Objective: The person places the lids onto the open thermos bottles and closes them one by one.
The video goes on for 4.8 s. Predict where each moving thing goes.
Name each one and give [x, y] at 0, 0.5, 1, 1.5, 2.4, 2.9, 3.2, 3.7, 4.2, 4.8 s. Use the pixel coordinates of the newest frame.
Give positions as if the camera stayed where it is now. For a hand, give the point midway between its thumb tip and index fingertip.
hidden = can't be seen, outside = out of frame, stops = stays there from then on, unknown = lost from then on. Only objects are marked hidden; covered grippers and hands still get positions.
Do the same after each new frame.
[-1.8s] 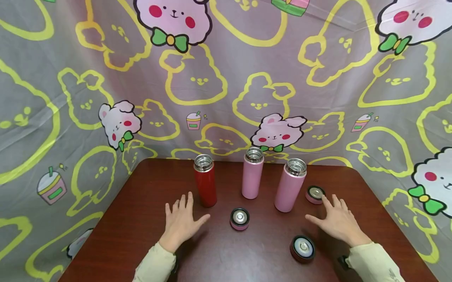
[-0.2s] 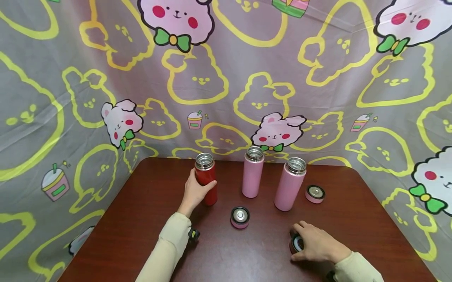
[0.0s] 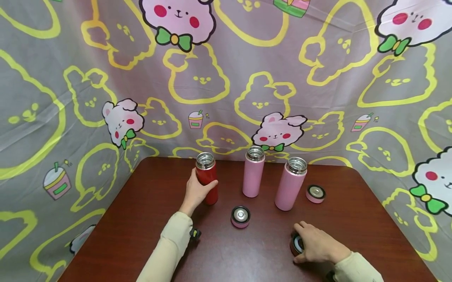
red thermos bottle: [208, 180] [208, 180] [208, 186] [209, 200] [224, 222] [239, 228] [248, 226] [255, 224] stops
red thermos lid with steel top: [299, 245] [299, 243] [298, 237] [297, 226] [294, 211] [291, 203] [288, 194] [289, 189] [286, 190] [285, 187]
left hand: [208, 174] [209, 175] [210, 181] [212, 194] [229, 216] [245, 222] [254, 221] [261, 219] stops
right hand: [293, 250] [295, 247] [294, 238] [292, 226] [287, 211] [283, 203] [281, 194] [284, 189] [279, 189] [280, 191]

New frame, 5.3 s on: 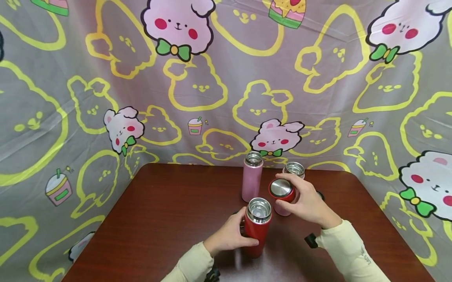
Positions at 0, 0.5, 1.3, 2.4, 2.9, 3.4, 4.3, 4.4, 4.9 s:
red thermos lid with steel top: [282, 190] [283, 187] [269, 199] [263, 204] stops
right hand: [276, 190] [280, 186] [266, 195] [260, 201] stops

